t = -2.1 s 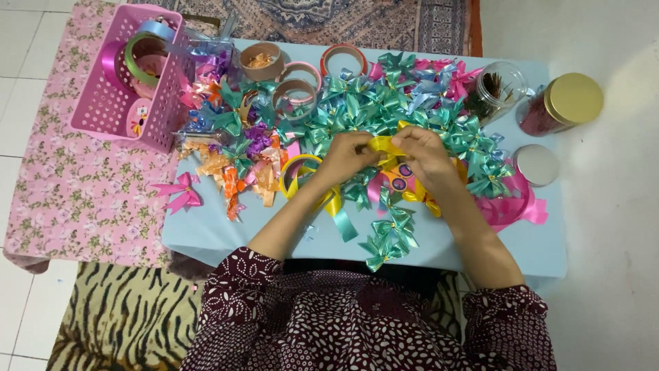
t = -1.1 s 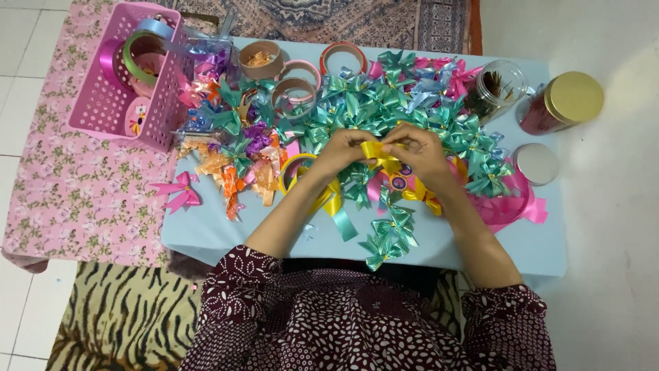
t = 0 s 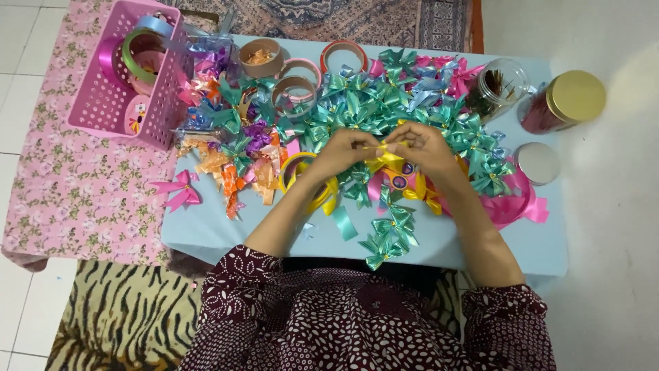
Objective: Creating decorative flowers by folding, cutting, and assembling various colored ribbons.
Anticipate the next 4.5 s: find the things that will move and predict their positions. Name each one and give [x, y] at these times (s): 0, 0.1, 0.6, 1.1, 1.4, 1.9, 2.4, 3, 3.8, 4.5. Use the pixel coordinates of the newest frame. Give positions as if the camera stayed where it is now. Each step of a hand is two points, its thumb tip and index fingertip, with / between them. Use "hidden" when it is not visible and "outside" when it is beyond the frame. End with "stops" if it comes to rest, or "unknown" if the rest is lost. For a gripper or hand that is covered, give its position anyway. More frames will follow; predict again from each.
yellow ribbon bow: [385, 154] [385, 144] [383, 138] [381, 131] [382, 133] [389, 144] stops
left hand: [379, 153]/[382, 149] [375, 144]/[376, 140] [374, 140]/[375, 136] [374, 132]/[372, 129] [374, 133]/[373, 129] [382, 149]/[382, 145] [381, 147]/[382, 145] stops
right hand: [388, 152]/[390, 140] [388, 150]/[390, 130] [385, 150]/[396, 106] [379, 153]/[401, 101] [384, 156]/[396, 107] [391, 139]/[392, 133] [403, 123]/[400, 117] [515, 72]/[515, 70] [506, 81]/[510, 71] [509, 68]/[515, 64]

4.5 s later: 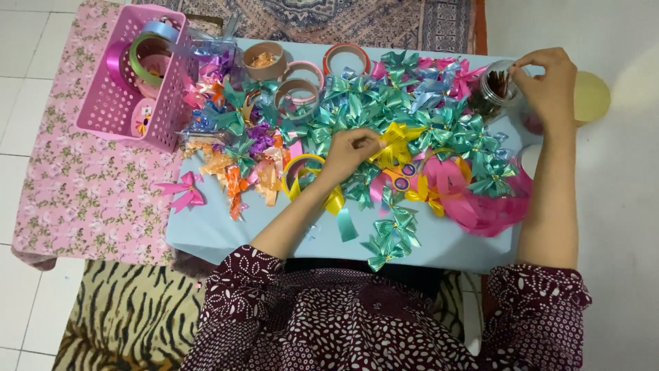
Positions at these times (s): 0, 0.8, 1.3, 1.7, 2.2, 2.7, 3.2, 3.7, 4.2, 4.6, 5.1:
yellow ribbon bow: [393, 142] [394, 142] [392, 141] [385, 136] [380, 131] [386, 135] [387, 137] [389, 140] [383, 133] stops
gold twist tie: [508, 77] [512, 72] [468, 88] [393, 133] [381, 134] [384, 139] [383, 139] [384, 142] [382, 136] stops
left hand: [381, 145]/[382, 146] [381, 143]/[381, 145] [381, 141]/[380, 145] [375, 135]/[373, 133] [373, 130]/[370, 129] [379, 139]/[376, 135] [381, 144]/[376, 134] [380, 142]/[379, 138] [372, 132]/[371, 128] [374, 136]/[373, 130] [373, 130]/[371, 126]
right hand: [512, 69]/[517, 65] [532, 54]/[535, 44] [479, 79]/[479, 74] [402, 134]/[401, 122] [388, 142]/[389, 137] [389, 141]/[387, 129] [387, 144]/[390, 134] [388, 145]/[390, 135] [387, 145]/[386, 135] [388, 147]/[387, 136] [390, 141]/[394, 137]

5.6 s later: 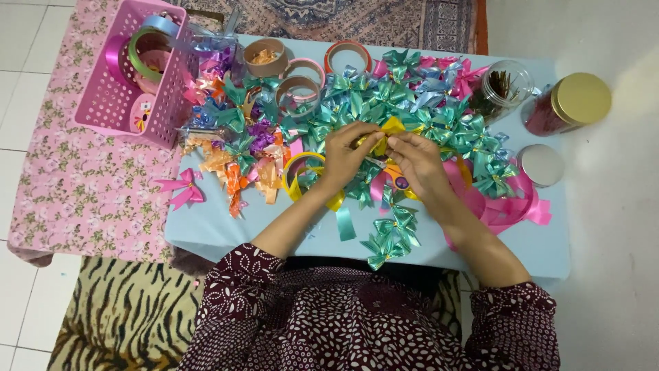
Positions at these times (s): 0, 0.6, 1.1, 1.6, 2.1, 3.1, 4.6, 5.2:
yellow ribbon bow: [386, 134] [392, 135] [392, 134] [392, 134] [389, 135] [384, 133] [386, 157] [385, 155]
gold twist tie: [386, 137] [389, 139] [389, 139] [389, 139] [389, 138] [383, 135] [383, 152] [386, 150]
left hand: [380, 133]/[382, 129] [385, 136]/[384, 131] [385, 137]/[380, 129] [387, 137]/[381, 131] [384, 137]/[378, 131] [376, 129]/[369, 131] [381, 153]/[379, 151] [380, 143]/[380, 144]
right hand: [392, 140]/[390, 138] [390, 139]/[389, 137] [389, 137]/[391, 138] [389, 138]/[392, 139] [395, 139]/[405, 116] [387, 148]/[390, 139] [389, 166]/[387, 150] [392, 158]/[390, 147]

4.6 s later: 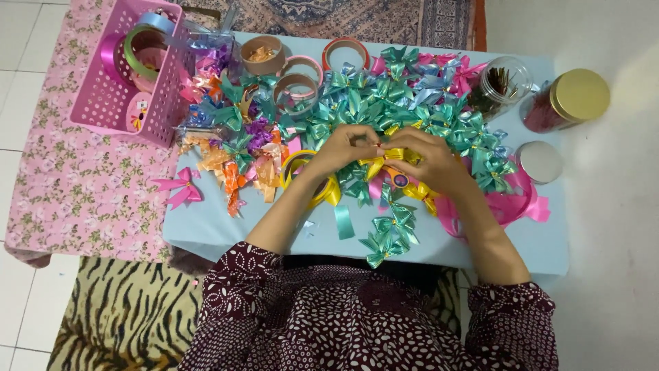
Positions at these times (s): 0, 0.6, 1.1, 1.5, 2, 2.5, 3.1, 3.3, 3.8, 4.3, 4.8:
left hand: [379, 151]/[376, 149] [377, 141]/[377, 141] [377, 141]/[379, 143] [378, 142]/[381, 145] [376, 146]/[376, 147] [377, 148]/[380, 151] [384, 148]/[388, 145] [384, 145]/[388, 144] [390, 154]/[391, 148] stops
right hand: [387, 164]/[384, 148] [389, 156]/[387, 145] [391, 154]/[388, 147] [392, 154]/[388, 150] [393, 156]/[388, 148] [382, 166]/[381, 159] [390, 146]/[390, 145] [389, 146]/[389, 146] [393, 146]/[394, 144] [390, 147]/[394, 140] [387, 139]/[390, 143]

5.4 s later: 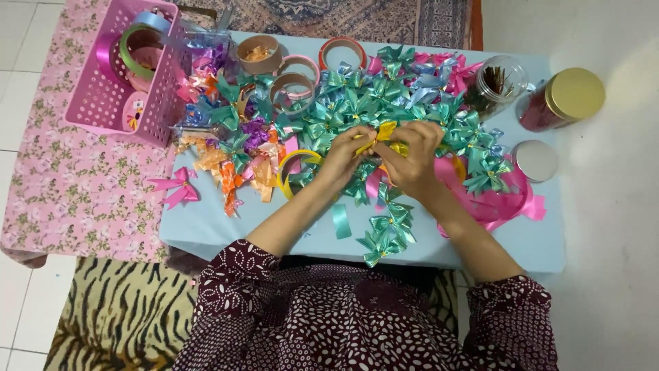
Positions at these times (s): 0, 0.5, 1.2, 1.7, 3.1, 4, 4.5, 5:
left hand: [374, 133]/[375, 134] [371, 128]/[371, 131] [378, 133]/[378, 136] [383, 139]/[380, 142] [388, 146]/[384, 151] [377, 141]/[377, 151] [372, 141]/[373, 147] [376, 136]/[375, 144]
right hand: [375, 140]/[378, 147] [375, 144]/[384, 142] [381, 135]/[386, 138] [388, 143]/[391, 138] [387, 141]/[387, 141] [378, 139]/[382, 144] [376, 144]/[376, 147] [386, 142]/[383, 141]

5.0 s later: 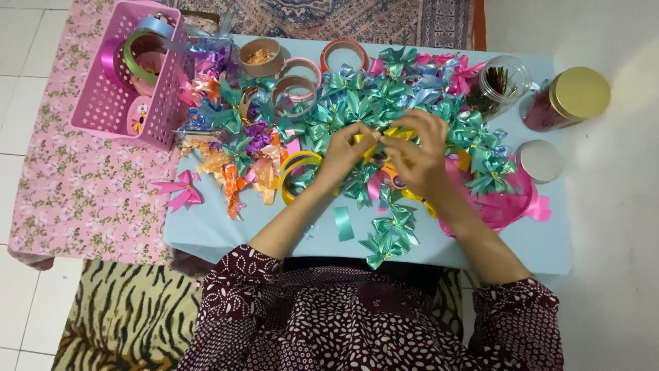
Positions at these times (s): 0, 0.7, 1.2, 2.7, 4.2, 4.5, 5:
yellow ribbon bow: [380, 139] [393, 155] [400, 158] [384, 142] [389, 148] stops
left hand: [377, 136]/[376, 144] [389, 162]/[390, 155] [395, 167]/[393, 165] [383, 142]/[384, 138] [388, 151]/[386, 150] [383, 146]/[384, 143] [382, 148]/[388, 146]
right hand: [387, 142]/[384, 141] [395, 144]/[399, 142] [396, 152]/[397, 154] [390, 140]/[388, 148] [388, 139]/[389, 139] [394, 136]/[394, 136] [387, 148]/[388, 142]

